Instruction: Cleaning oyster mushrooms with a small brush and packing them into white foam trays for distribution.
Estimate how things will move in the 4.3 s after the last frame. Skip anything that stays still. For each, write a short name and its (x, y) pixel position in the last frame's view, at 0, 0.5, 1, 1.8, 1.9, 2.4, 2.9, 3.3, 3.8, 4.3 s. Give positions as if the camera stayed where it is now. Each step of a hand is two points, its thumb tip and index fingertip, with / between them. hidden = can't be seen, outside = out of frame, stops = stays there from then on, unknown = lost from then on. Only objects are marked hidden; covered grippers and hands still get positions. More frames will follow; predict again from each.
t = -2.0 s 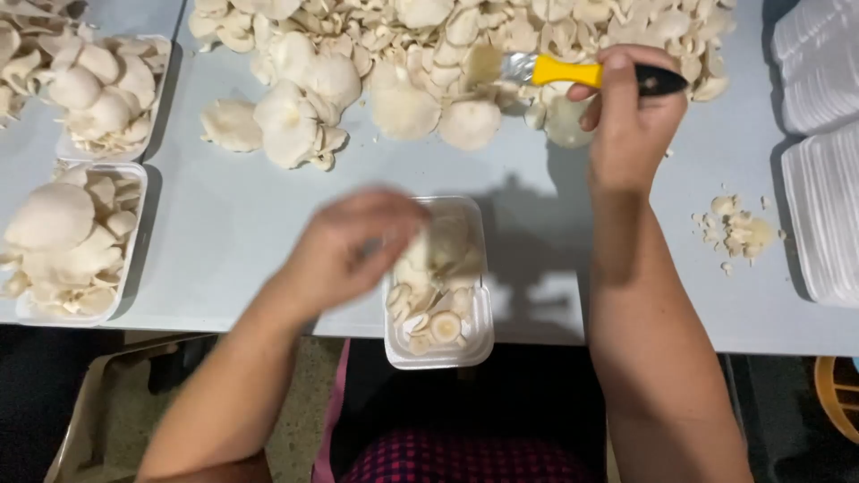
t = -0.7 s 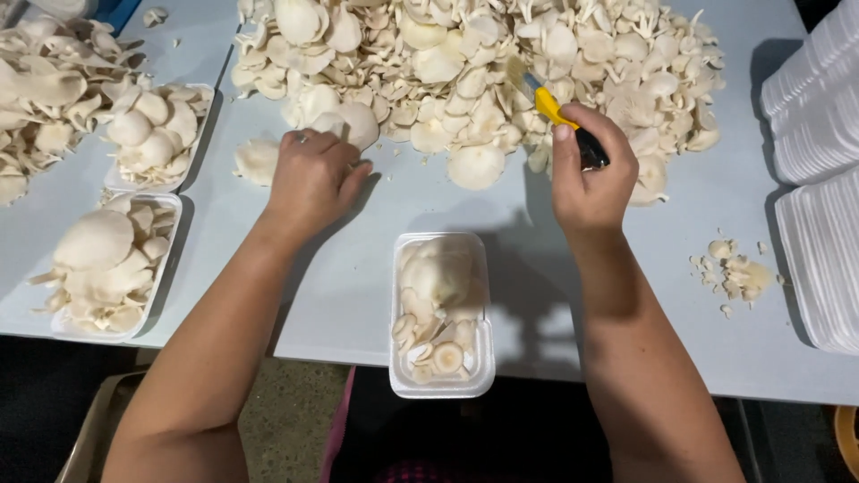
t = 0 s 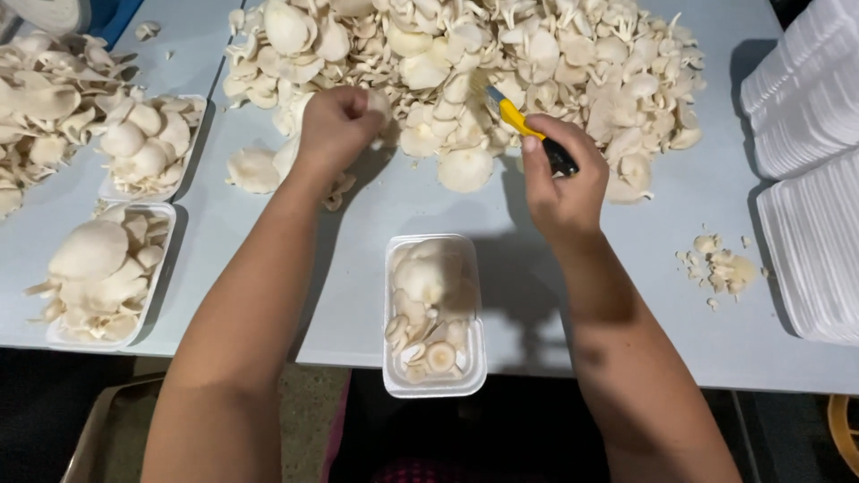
yellow-handled brush: (518, 121) (480, 158) (478, 174) (500, 166) (499, 166) (493, 156) (514, 149) (517, 150) (521, 145) (529, 141)
small oyster mushroom: (378, 107) (383, 152) (391, 160) (419, 181) (419, 180) (420, 182) (400, 165) hidden hidden hidden
left hand: (376, 117)/(356, 125) (390, 169)/(386, 147) (387, 162)/(381, 136) (398, 189)/(418, 168) (398, 183)/(416, 166) (396, 177)/(415, 164) (388, 166)/(397, 151) (460, 356)/(480, 333) (476, 405)/(490, 333) (465, 391)/(484, 352)
right hand: (531, 139)/(528, 120) (521, 139)/(507, 141) (510, 147)/(500, 152) (537, 137)/(522, 146) (537, 136)/(521, 146) (533, 132)/(520, 141) (551, 129)/(542, 134) (548, 128)/(536, 136) (550, 124)/(541, 129) (560, 120)/(550, 127)

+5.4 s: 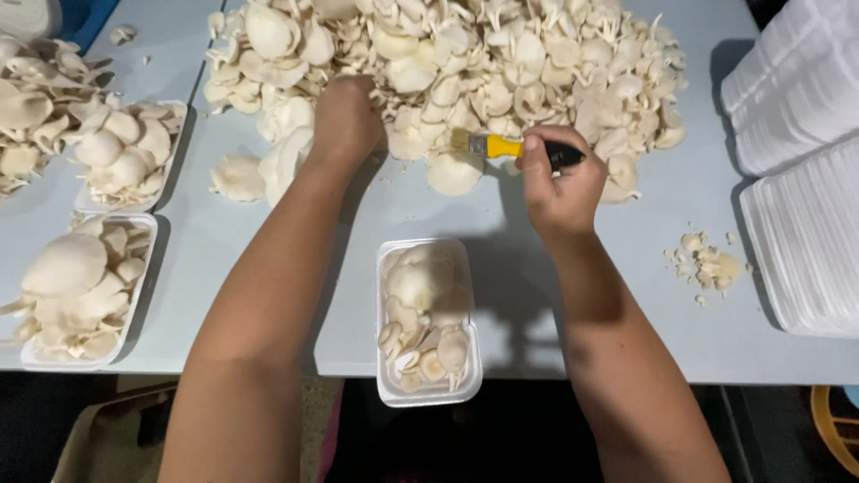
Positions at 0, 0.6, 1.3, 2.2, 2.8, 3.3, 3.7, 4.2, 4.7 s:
yellow-handled brush: (513, 148) (508, 147) (485, 150) (486, 152) (493, 146) (467, 154) (466, 160) (489, 153) (510, 143)
small thin-stemmed oyster mushroom: hidden hidden (398, 171) (399, 157) (404, 154) (401, 164) (402, 173) (405, 169) (408, 287)
left hand: (355, 111)/(363, 117) (361, 93)/(366, 89) (390, 170)/(398, 143) (383, 167)/(380, 138) (389, 179)/(387, 144) (381, 177)/(382, 109) (383, 181)/(387, 111) (386, 184)/(390, 137) (388, 291)/(399, 298)
right hand: (533, 137)/(527, 136) (529, 136)/(519, 139) (533, 130)/(514, 132) (522, 137)/(510, 138) (530, 133)/(515, 136) (512, 145)/(497, 143) (512, 145)/(497, 147) (529, 134)/(517, 136) (550, 124)/(538, 129)

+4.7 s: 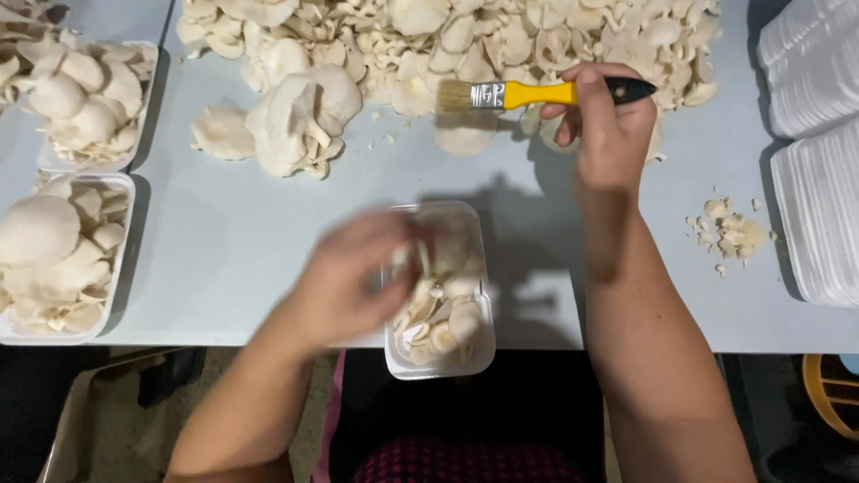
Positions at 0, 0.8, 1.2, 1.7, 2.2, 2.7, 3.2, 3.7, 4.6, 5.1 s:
yellow-handled brush: (540, 94) (539, 97) (551, 90) (577, 73) (568, 73) (530, 92) (514, 99) (527, 95) (514, 117) (512, 116)
small thin-stemmed oyster mushroom: (419, 255) (421, 302) (420, 301) (414, 296) stops
small round oyster mushroom: hidden hidden hidden hidden (444, 9) (409, 122) (417, 144) stops
left hand: (405, 263)/(418, 270) (432, 342)/(434, 321) (434, 347)/(437, 318) outside (421, 28)/(445, 18) (403, 144)/(414, 113) (409, 155)/(424, 131) (404, 158)/(426, 139) stops
right hand: (589, 71)/(572, 78) (584, 73)/(567, 80) (598, 69)/(583, 75) (613, 69)/(603, 66) (617, 62)/(603, 63) (569, 77)/(556, 77) (554, 91)/(538, 89) (575, 78)/(553, 79) (561, 84)/(546, 90) (558, 84)/(542, 91)

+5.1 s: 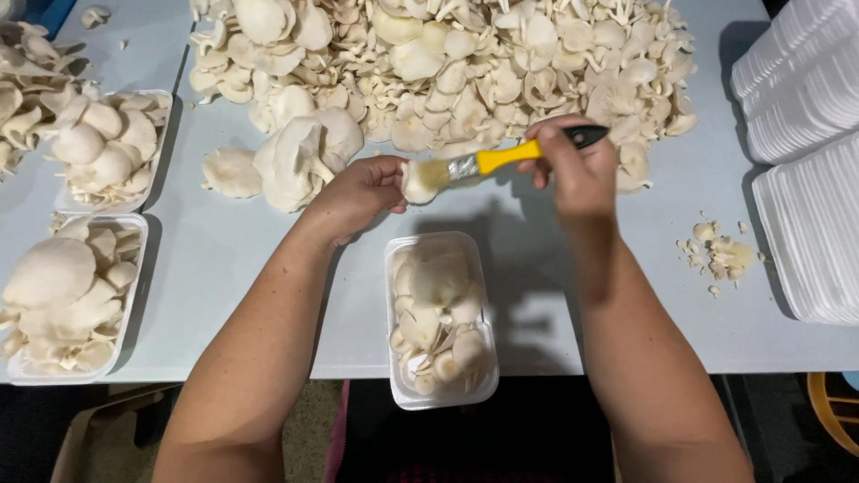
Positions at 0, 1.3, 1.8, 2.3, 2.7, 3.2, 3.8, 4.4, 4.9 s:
yellow-handled brush: (507, 157) (534, 133) (533, 136) (540, 134) (541, 133) (617, 96) (637, 78) (623, 82) (610, 89)
small round oyster mushroom: (419, 184) (416, 177) hidden hidden hidden hidden (489, 329) stops
broad flat oyster mushroom: (462, 164) (462, 164) (462, 164) (462, 164) (462, 164) (462, 164) (462, 164) (462, 158) (456, 140)
left hand: (401, 198)/(424, 179) (384, 174)/(403, 174) (467, 332)/(471, 342) (470, 334)/(491, 324) (467, 360)/(479, 351) (473, 362)/(476, 370) (478, 132)/(495, 131) (440, 126)/(461, 140) (430, 128)/(430, 126)
right hand: (549, 128)/(534, 135) (576, 113)/(562, 119) (581, 114)/(559, 123) (589, 111)/(565, 120) (591, 111)/(568, 118) (678, 94)/(657, 95) (654, 96)/(657, 77) (652, 98)/(646, 83) (640, 102)/(634, 86)

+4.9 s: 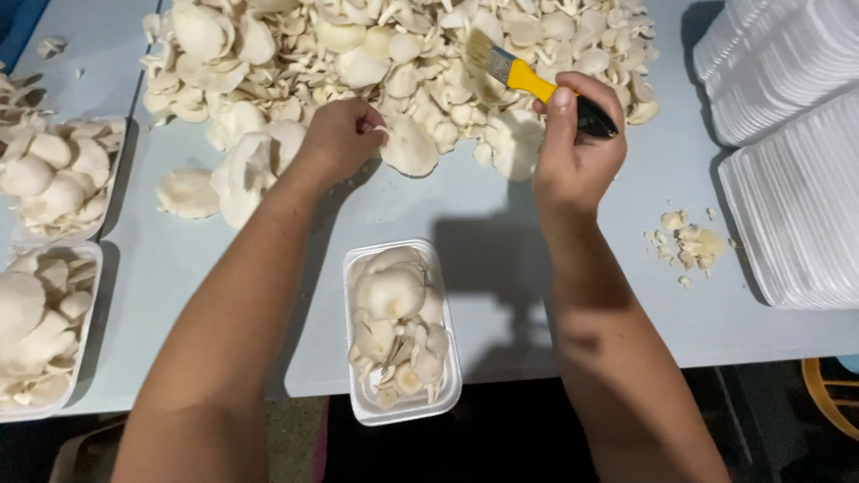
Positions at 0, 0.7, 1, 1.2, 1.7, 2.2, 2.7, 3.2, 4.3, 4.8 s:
yellow-handled brush: (534, 85) (496, 102) (416, 156) (439, 151) (431, 155) (438, 145) (444, 142) (450, 139) stops
pale oval oyster mushroom: hidden (353, 143) (344, 158) (345, 151) (360, 172) (356, 163) (359, 172) (350, 174) (337, 188) (367, 323)
left hand: (380, 134)/(380, 133) (317, 146)/(322, 145) (319, 164)/(324, 150) (307, 156)/(320, 148) (338, 178)/(343, 165) (325, 164)/(333, 155) (343, 186)/(335, 160) (337, 190)/(337, 168) (324, 177)/(342, 166) (336, 342)/(341, 341)
right hand: (564, 96)/(560, 79) (534, 104)/(523, 94) (458, 138)/(445, 138) (469, 129)/(461, 132) (471, 129)/(457, 133) (481, 120)/(467, 123) (489, 120)/(468, 127) (494, 115)/(475, 124) (494, 115)/(481, 120) (491, 117)/(478, 126)

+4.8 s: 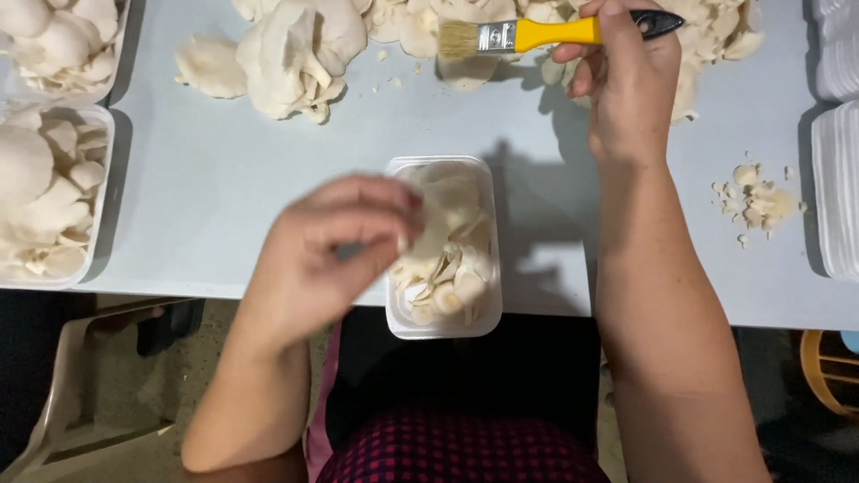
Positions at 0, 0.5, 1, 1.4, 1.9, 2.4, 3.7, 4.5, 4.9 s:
yellow-handled brush: (553, 32) (549, 35) (602, 7) outside outside (566, 11) (557, 27) (577, 48) (585, 62)
pale oval oyster mushroom: (427, 233) (424, 248) (438, 252) stops
broad flat oyster mushroom: (468, 64) (468, 64) (468, 64) (474, 51) (468, 56) (447, 50) (449, 70) (437, 26) (445, 36)
left hand: (407, 245)/(418, 243) (427, 278)/(422, 275) (437, 249)/(437, 239) (442, 27)/(463, 22) (454, 58)/(457, 30) (425, 24)/(422, 7) (447, 62)/(458, 25) (427, 15)/(414, 1) (435, 8)/(429, 4)
right hand: (614, 3)/(587, 16) (605, 2)/(578, 19) outside outside outside outside outside/(591, 6) (622, 15)/(610, 24) (626, 30)/(609, 30)

